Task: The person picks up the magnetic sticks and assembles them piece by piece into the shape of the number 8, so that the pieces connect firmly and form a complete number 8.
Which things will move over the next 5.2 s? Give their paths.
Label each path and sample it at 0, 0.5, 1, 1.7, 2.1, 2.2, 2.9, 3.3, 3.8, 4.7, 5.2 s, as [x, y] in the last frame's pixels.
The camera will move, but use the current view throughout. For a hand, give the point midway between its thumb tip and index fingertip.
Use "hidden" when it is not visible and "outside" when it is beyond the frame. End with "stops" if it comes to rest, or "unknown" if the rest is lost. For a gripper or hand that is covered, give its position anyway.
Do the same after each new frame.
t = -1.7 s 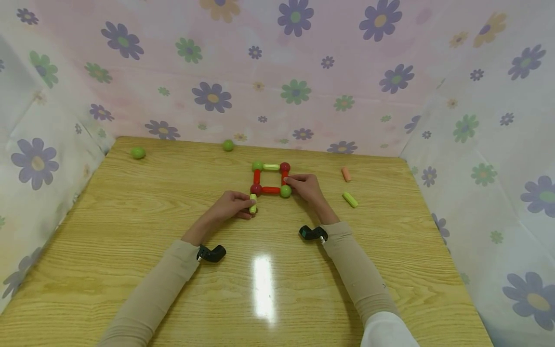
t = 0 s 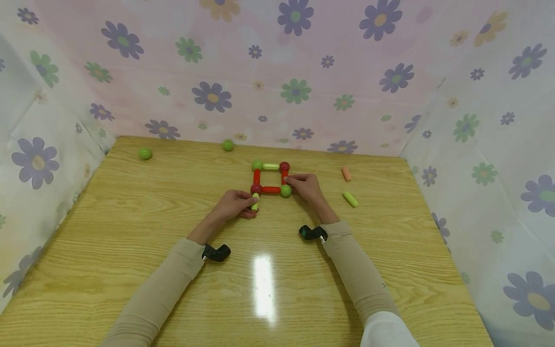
green magnetic ball: [146, 153] [146, 153] [146, 153] [146, 153] [146, 153] [146, 153] [146, 153] [151, 155] [172, 154] [200, 147] [200, 151]
left hand: [260, 200] [259, 201] [243, 204] [212, 191] [182, 178] [178, 176] [152, 150] [156, 157] [168, 158] [206, 147] [204, 149]

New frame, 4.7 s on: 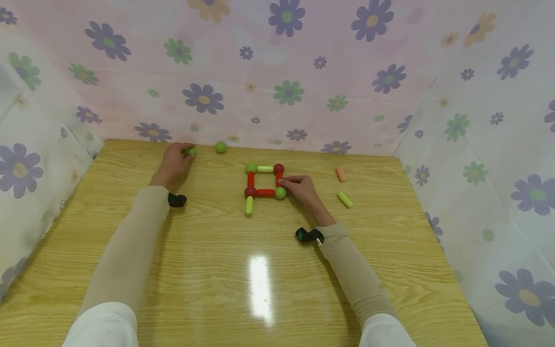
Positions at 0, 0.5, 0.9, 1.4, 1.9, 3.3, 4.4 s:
green magnetic ball: [191, 151] [191, 155] [188, 162] [207, 183] [235, 208] [244, 218] [246, 210]
left hand: [198, 150] [196, 152] [194, 161] [213, 180] [241, 208] [250, 220] [251, 213]
right hand: [285, 180] [285, 180] [285, 180] [286, 180] [285, 179] [285, 179] [325, 177]

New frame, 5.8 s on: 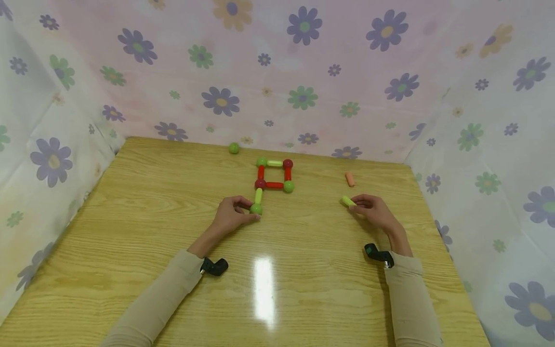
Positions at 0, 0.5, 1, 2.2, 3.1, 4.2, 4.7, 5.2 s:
yellow-green magnetic stick: [349, 202] [338, 204] [308, 207] [272, 211] stops
left hand: [261, 212] [260, 212] [260, 212] [261, 212] [261, 212] [252, 200] [239, 175] [240, 165]
right hand: [357, 205] [346, 205] [316, 210] [282, 212] [283, 212] [279, 211] stops

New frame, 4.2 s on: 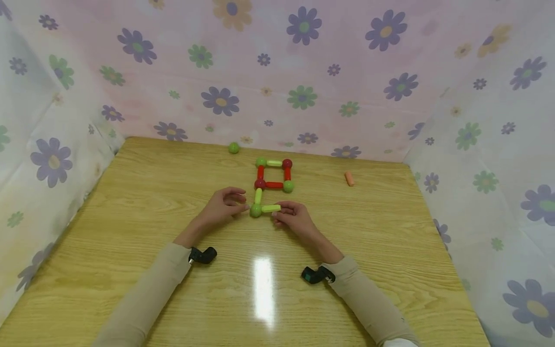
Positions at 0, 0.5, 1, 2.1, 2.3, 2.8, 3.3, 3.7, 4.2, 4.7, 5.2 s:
green magnetic ball: [233, 147] [233, 147] [233, 147] [237, 158] [238, 162] [238, 170] [243, 176] [257, 182] [269, 189] [277, 196] [279, 198]
left hand: [252, 199] [239, 175] [239, 164] [244, 157] [246, 162] [245, 171] [250, 174] [263, 181] [276, 190] [283, 198] [286, 199]

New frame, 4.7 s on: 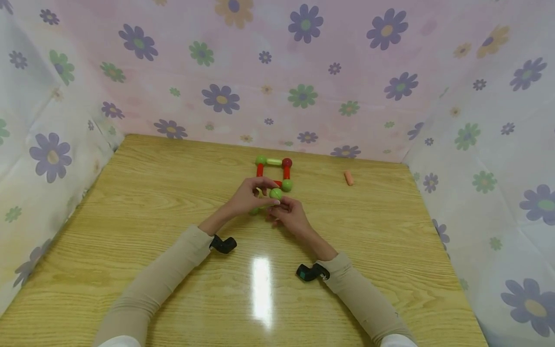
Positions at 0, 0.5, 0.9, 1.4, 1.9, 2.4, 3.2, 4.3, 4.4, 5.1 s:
green magnetic ball: [277, 194] [278, 196] [280, 199] [281, 198] [281, 200] [283, 208] [281, 213] stops
left hand: [283, 196] [285, 197] [287, 200] [287, 200] [288, 202] [291, 212] [289, 215] [272, 211] stops
right hand: [274, 206] [274, 206] [275, 207] [275, 207] [293, 204] [321, 192] [346, 184] [363, 180] [363, 179] [354, 177]

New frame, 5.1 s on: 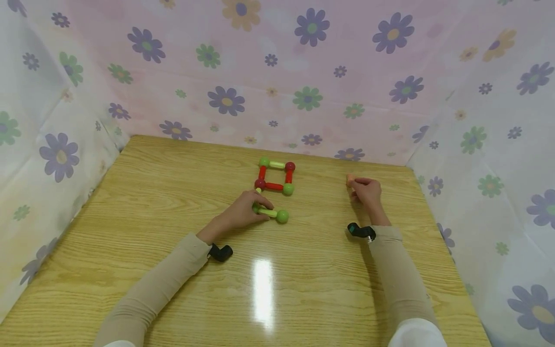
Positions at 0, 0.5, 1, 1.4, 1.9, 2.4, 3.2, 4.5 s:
orange magnetic stick: [350, 180] [346, 183] [346, 183] [332, 188] [311, 198] [300, 198] [295, 198] [292, 198]
right hand: [358, 180] [354, 182] [352, 184] [338, 190] [317, 199] [304, 199] [299, 197] [297, 197]

